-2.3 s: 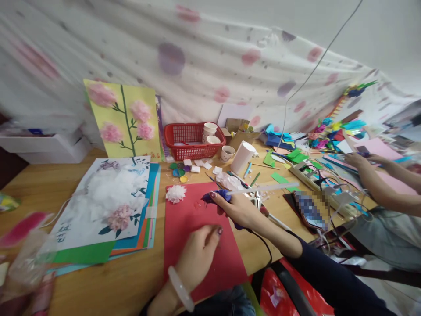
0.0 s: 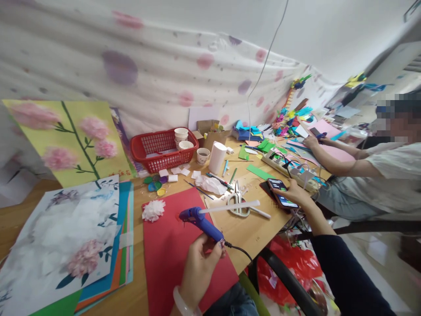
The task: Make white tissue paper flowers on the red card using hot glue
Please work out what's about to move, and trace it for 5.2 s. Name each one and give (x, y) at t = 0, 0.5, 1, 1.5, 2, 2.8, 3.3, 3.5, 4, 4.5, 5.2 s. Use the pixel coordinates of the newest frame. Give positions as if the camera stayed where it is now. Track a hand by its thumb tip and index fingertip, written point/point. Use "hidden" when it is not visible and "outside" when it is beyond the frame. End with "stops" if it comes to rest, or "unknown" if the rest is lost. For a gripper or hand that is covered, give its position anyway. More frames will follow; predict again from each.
blue hot glue gun: (201, 221) (203, 220) (211, 207) (204, 210) (195, 209) (193, 215) (196, 215) (197, 215) (198, 216) (201, 216) (202, 214)
left hand: (227, 241)/(223, 240) (226, 241)/(226, 239) (201, 248)/(208, 244) (164, 243)/(155, 215) (166, 245)/(156, 214) stops
right hand: (274, 188)/(281, 183) (261, 193)/(263, 186) (207, 219)/(201, 214) (196, 214)/(204, 223) (187, 212)/(198, 223) (186, 216)/(198, 225) unknown

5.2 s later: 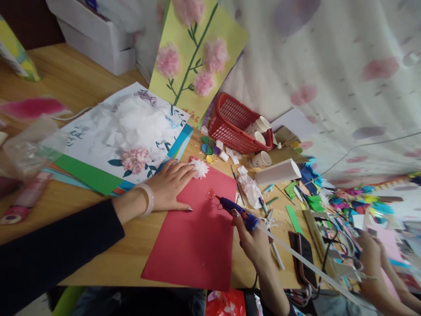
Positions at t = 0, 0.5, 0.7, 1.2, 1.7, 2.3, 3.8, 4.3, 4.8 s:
blue hot glue gun: (239, 212) (231, 213) (235, 211) (228, 206) (232, 211) (228, 213) (237, 212) stops
right hand: (233, 212)/(235, 226) (227, 211)/(230, 225) (229, 211)/(231, 225) (224, 206)/(228, 221) (225, 210)/(229, 224) (224, 211)/(229, 225) (234, 209)/(239, 228) (234, 212)/(239, 229) (233, 214)/(237, 233)

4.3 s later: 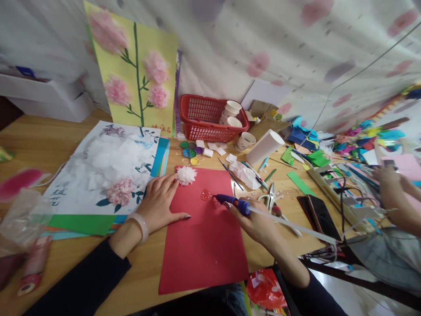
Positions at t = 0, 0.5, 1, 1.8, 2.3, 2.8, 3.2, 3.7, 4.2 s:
blue hot glue gun: (233, 203) (232, 205) (229, 209) (232, 203) (230, 197) (227, 196) (230, 198) (232, 201) (233, 202)
right hand: (228, 203)/(240, 217) (227, 206)/(240, 221) (223, 208)/(235, 224) (227, 203)/(238, 217) (226, 198)/(238, 213) (221, 196)/(234, 211) (224, 197)/(238, 212) (227, 202)/(241, 216) (226, 203)/(239, 216)

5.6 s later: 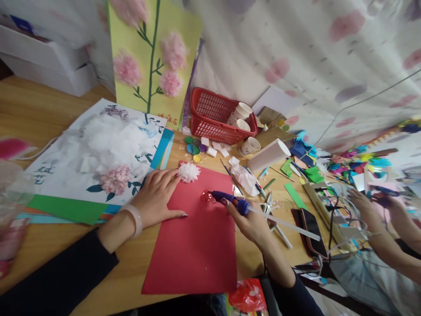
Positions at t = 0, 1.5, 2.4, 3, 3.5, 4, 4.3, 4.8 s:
blue hot glue gun: (231, 201) (222, 205) (222, 208) (227, 209) (227, 208) (231, 212) (231, 211) (237, 207)
right hand: (224, 201)/(231, 214) (216, 205)/(227, 221) (217, 209)/(228, 225) (220, 210)/(232, 226) (222, 209)/(232, 226) (225, 211)/(236, 229) (226, 211)/(237, 230) (231, 207)/(237, 224)

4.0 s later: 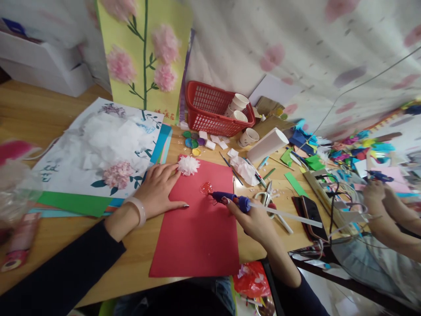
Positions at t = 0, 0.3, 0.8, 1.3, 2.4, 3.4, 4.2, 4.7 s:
blue hot glue gun: (232, 200) (231, 199) (237, 195) (234, 194) (231, 186) (234, 190) (234, 193) (236, 196)
right hand: (225, 199)/(236, 216) (227, 199)/(237, 217) (230, 195)/(237, 211) (230, 193)/(235, 207) (226, 185)/(233, 200) (229, 191)/(239, 206) (229, 194)/(238, 210) (230, 195)/(243, 213)

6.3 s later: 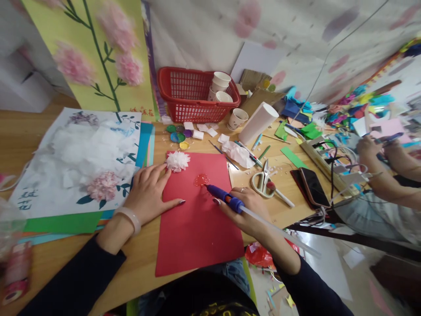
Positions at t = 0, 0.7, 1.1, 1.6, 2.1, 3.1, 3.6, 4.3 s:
blue hot glue gun: (226, 197) (226, 197) (220, 197) (218, 193) (227, 195) (229, 192) (226, 192) (231, 183)
right hand: (216, 201)/(230, 211) (215, 201)/(228, 211) (212, 199)/(225, 211) (211, 194)/(224, 207) (220, 196)/(234, 211) (221, 194)/(236, 207) (221, 193)/(234, 206) (226, 183)/(238, 196)

